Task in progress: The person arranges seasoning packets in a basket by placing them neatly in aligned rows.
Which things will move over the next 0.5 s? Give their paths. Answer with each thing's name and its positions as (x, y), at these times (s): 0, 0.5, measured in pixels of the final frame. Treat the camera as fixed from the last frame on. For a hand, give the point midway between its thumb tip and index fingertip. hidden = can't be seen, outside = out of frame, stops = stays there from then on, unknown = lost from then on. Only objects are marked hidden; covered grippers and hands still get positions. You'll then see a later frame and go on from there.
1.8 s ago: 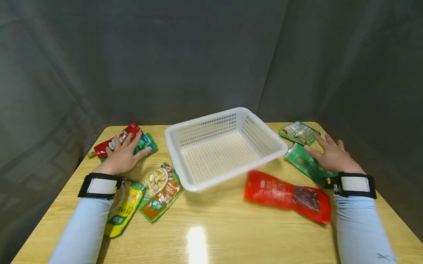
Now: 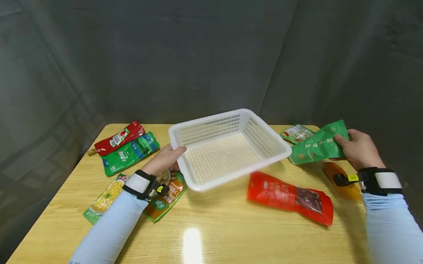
plain green seasoning pouch: (321, 144) (326, 110)
right hand: (343, 138) (352, 91)

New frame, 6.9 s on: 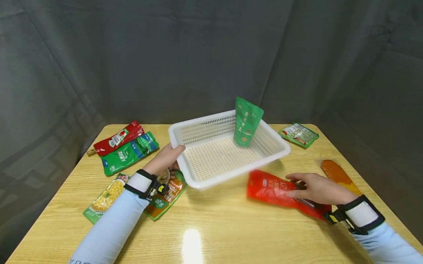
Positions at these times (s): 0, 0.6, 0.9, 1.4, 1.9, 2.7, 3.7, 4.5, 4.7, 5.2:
red dried chili pouch: (287, 195) (287, 195) (286, 196) (290, 198) (292, 200) (302, 153) (288, 105) (243, 121) (234, 128) (239, 126)
right hand: (291, 190) (287, 191) (286, 191) (292, 201) (295, 207) (307, 158) (283, 110) (245, 123) (241, 125) (246, 128)

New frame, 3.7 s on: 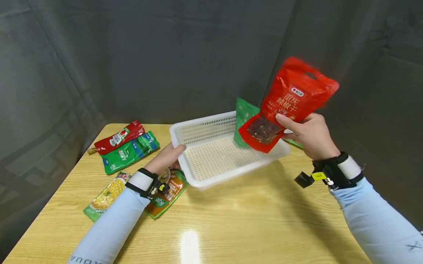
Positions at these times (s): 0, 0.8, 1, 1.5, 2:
red dried chili pouch: (289, 106) (244, 121) (235, 128) (240, 126) (239, 124)
right hand: (283, 111) (246, 124) (242, 126) (247, 129) (246, 126)

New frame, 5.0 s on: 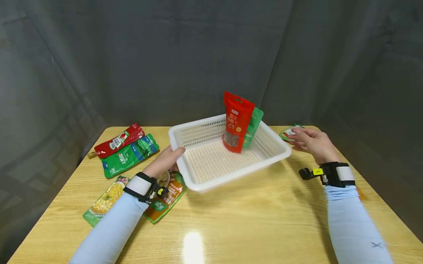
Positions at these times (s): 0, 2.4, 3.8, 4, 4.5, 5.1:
green and blue salt pouch: (130, 156) (130, 156) (135, 153) (137, 153) (141, 153) (146, 148)
left hand: (186, 146) (92, 141) (105, 155) (109, 153) (124, 153) (136, 148)
right hand: (298, 130) (282, 139) stops

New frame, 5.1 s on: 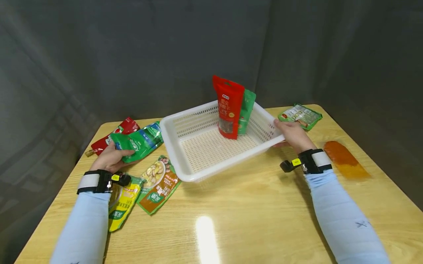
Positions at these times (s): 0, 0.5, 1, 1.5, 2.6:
green and blue salt pouch: (138, 142) (137, 144) (136, 145) (127, 136) (159, 111)
left hand: (129, 143) (125, 147) (124, 148) (114, 137) (144, 83)

